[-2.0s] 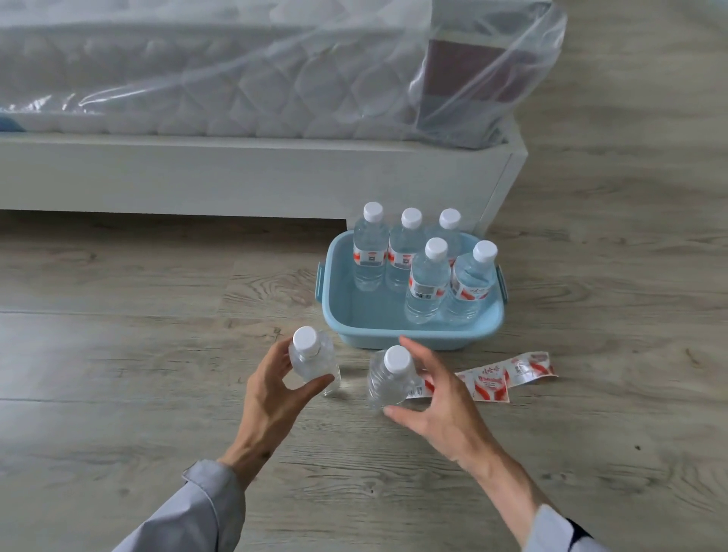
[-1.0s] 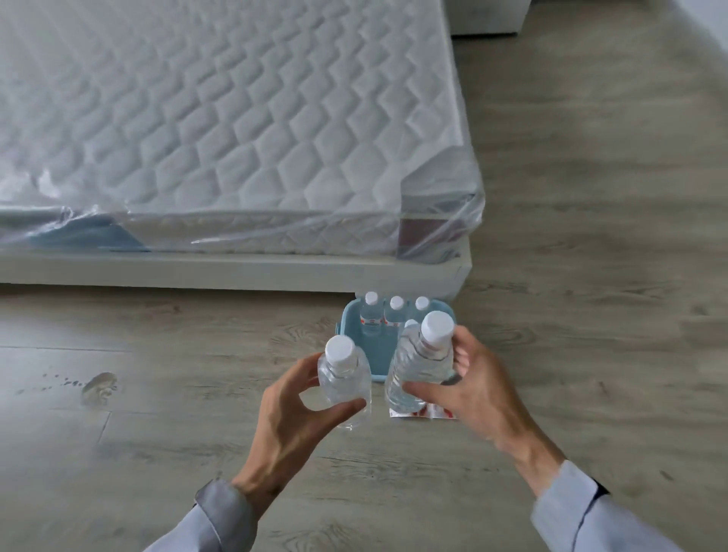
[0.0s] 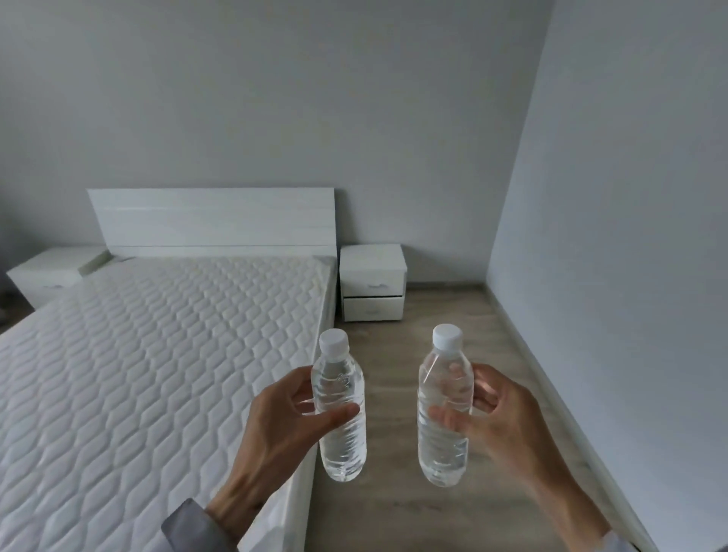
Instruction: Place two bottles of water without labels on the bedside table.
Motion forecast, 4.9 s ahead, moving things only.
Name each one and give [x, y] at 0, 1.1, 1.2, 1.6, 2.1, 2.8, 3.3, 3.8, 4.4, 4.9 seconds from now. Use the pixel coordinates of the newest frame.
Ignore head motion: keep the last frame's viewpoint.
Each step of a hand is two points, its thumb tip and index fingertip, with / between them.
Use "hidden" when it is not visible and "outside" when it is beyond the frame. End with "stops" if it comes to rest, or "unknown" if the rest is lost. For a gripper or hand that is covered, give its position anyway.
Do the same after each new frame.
clear water bottle with white cap: [339, 406] [379, 178] [376, 173] [364, 171] [359, 192] [357, 231] stops
clear water bottle with white cap: [445, 406] [407, 176] [403, 172] [389, 172] [377, 193] [366, 231] stops
left hand: [358, 414]/[341, 386] [382, 180]/[376, 172] [379, 174]/[374, 167] [366, 173]/[361, 168] [362, 194]/[358, 188] [359, 233]/[355, 228] stops
right hand: [429, 421]/[440, 375] [403, 175]/[407, 167] [399, 172]/[402, 164] [384, 173]/[389, 166] [374, 194]/[378, 188] [364, 234]/[366, 227] stops

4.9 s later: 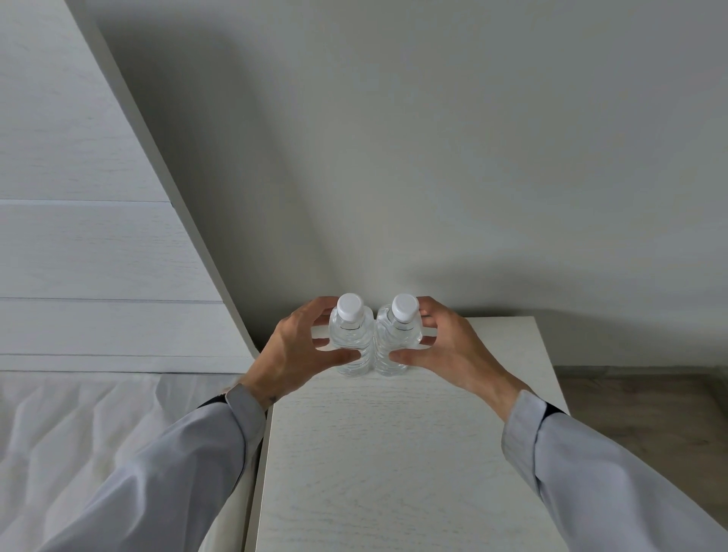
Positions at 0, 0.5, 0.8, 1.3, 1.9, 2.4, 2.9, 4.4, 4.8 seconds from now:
left hand: [359, 352]/[344, 301] [354, 349]/[336, 287] [256, 369]/[224, 204] unknown
right hand: [391, 359]/[398, 310] [402, 357]/[424, 284] [513, 328]/[504, 182] unknown

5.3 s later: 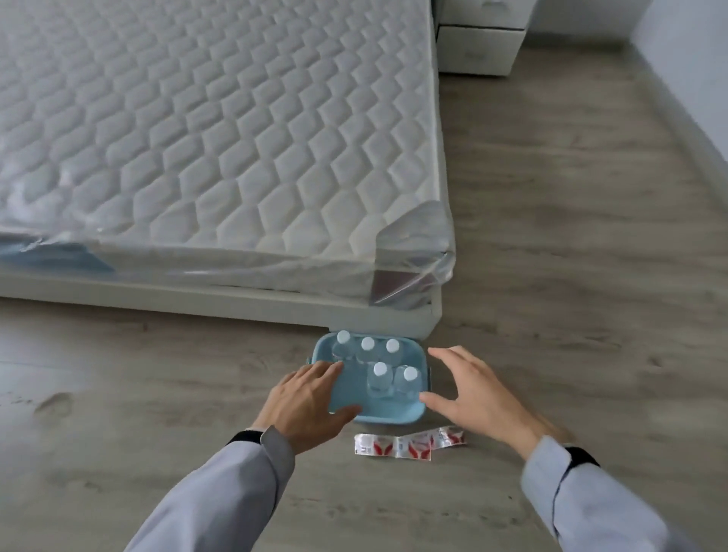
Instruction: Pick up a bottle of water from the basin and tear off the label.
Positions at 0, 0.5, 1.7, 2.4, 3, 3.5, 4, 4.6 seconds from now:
clear water bottle with white cap: [380, 384] [380, 384] [378, 380] [377, 393] [384, 402] [381, 398] stops
left hand: [360, 402]/[345, 354] [387, 391]/[381, 362] [376, 367]/[376, 341] [380, 348]/[380, 348] [383, 364]/[386, 356] [389, 365]/[385, 346] [366, 350]/[375, 337] [380, 357]/[383, 337]
right hand: [419, 393]/[430, 348] [399, 385]/[402, 355] [377, 388]/[382, 354] [382, 400]/[382, 355] [369, 407]/[383, 354] [364, 397]/[386, 358] [385, 390]/[391, 357] [372, 396]/[384, 356]

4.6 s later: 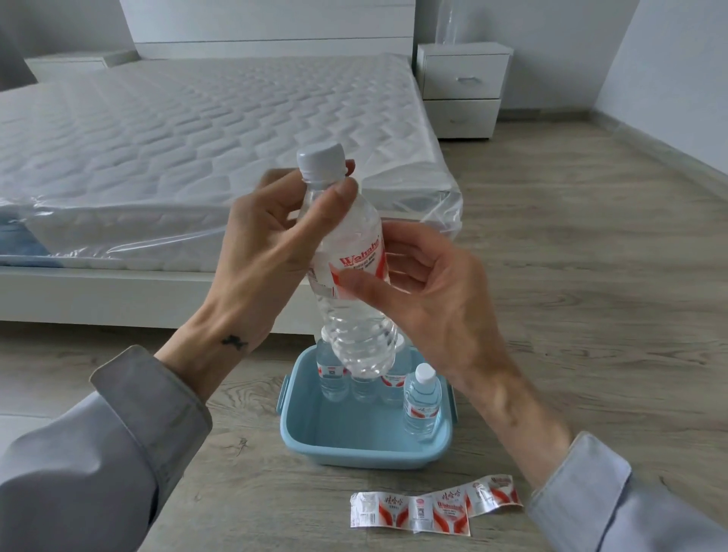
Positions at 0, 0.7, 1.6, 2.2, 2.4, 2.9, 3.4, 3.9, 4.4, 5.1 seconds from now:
clear water bottle with white cap: [350, 265] [333, 266] [330, 257] [325, 269] [325, 270] [321, 268] [317, 280] [311, 285] [307, 305] [315, 328]
red and white bottle label: [354, 267] [327, 270] [326, 267] [324, 278] [325, 276] [322, 274] [324, 284] [324, 287] [325, 300] [336, 328]
left hand: [348, 185]/[356, 183] [308, 174]/[322, 188] [320, 163]/[312, 208] [319, 185]/[309, 225] [316, 184]/[304, 227] [316, 182]/[294, 233] [319, 198]/[299, 246] [321, 212]/[307, 229] [316, 236]/[264, 266] [331, 289]/[307, 277]
right hand: [342, 281]/[364, 231] [356, 271]/[367, 229] [361, 261]/[367, 245] [355, 271]/[356, 259] [351, 277]/[354, 260] [349, 280]/[364, 265] [353, 288]/[357, 295] [334, 295]/[340, 293] [350, 301]/[362, 301] [366, 318]/[363, 312]

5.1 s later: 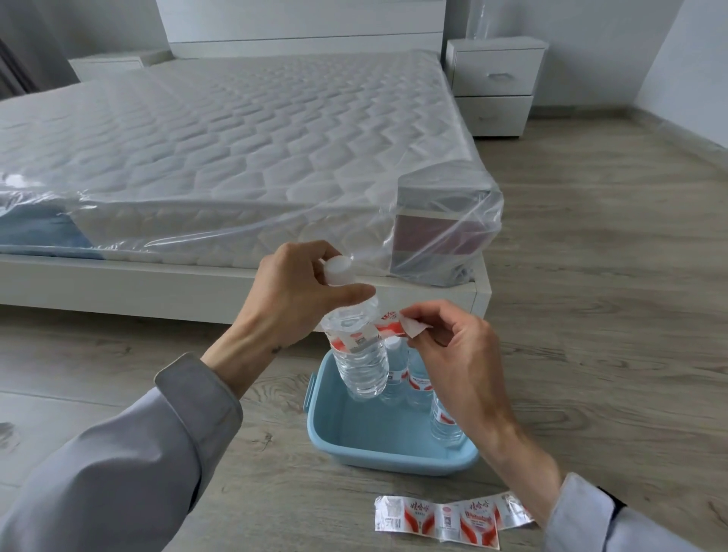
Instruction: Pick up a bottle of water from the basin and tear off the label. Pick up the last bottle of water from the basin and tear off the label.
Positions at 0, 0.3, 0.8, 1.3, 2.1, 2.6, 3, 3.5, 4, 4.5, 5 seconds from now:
clear water bottle with white cap: [355, 330] [364, 321] [319, 357] [295, 467] [261, 452] [294, 497] stops
clear water bottle with white cap: [447, 418] [447, 418] [447, 418] [447, 418] [447, 418] [447, 418] [447, 418] [483, 383] [506, 360] [429, 374] [387, 376]
red and white bottle label: [377, 330] [390, 323] [371, 390] [305, 530] outside [443, 551] outside stops
red and white bottle label: [446, 417] [446, 417] [446, 417] [446, 417] [446, 417] [446, 417] [446, 417] [448, 411] [450, 405] [396, 382] [381, 359]
left hand: [370, 290]/[345, 277] [362, 289]/[351, 277] [324, 323]/[299, 310] [285, 418]/[263, 427] [232, 397]/[217, 419] [304, 473]/[278, 465] [307, 484]/[291, 461] [480, 404]/[450, 378] [450, 379]/[444, 346] [383, 324]/[388, 288] [378, 283]/[366, 291]
right hand: [405, 321]/[402, 315] [416, 319]/[408, 313] [379, 403]/[379, 379] outside outside [469, 548]/[469, 547] [503, 512]/[497, 492] [472, 433]/[475, 390] [445, 418]/[453, 380] [400, 409]/[410, 352] [368, 389]/[397, 326]

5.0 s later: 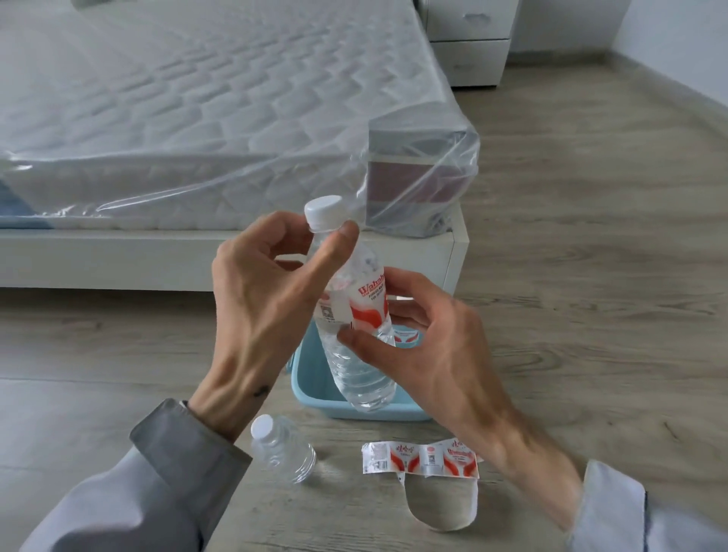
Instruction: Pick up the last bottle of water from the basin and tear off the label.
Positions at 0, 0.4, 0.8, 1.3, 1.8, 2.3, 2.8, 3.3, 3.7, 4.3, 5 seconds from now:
clear water bottle with white cap: [351, 307] [349, 298] [343, 301] [337, 300] [320, 293] [328, 292] [331, 294] [348, 351] [343, 445] [332, 454] [336, 459]
red and white bottle label: [354, 305] [348, 296] [342, 300] [335, 303] [318, 301] [329, 302] [347, 302] [387, 351] [376, 460] [369, 491] [360, 520]
left hand: [346, 225]/[335, 235] [335, 200]/[313, 233] [330, 203]/[307, 235] [302, 209]/[316, 213] [281, 202]/[292, 195] [306, 212]/[307, 203] [324, 232]/[300, 231] [355, 298]/[315, 297] [352, 407]/[316, 409] [340, 467]/[331, 421] [345, 455]/[334, 433]
right hand: [342, 336]/[370, 272] [360, 324]/[381, 292] [373, 313]/[384, 285] [366, 319]/[369, 273] [353, 323]/[362, 297] [364, 309]/[365, 313] [372, 309]/[383, 273] [415, 355]/[415, 332] [380, 469]/[388, 471] [381, 499]/[374, 498] outside

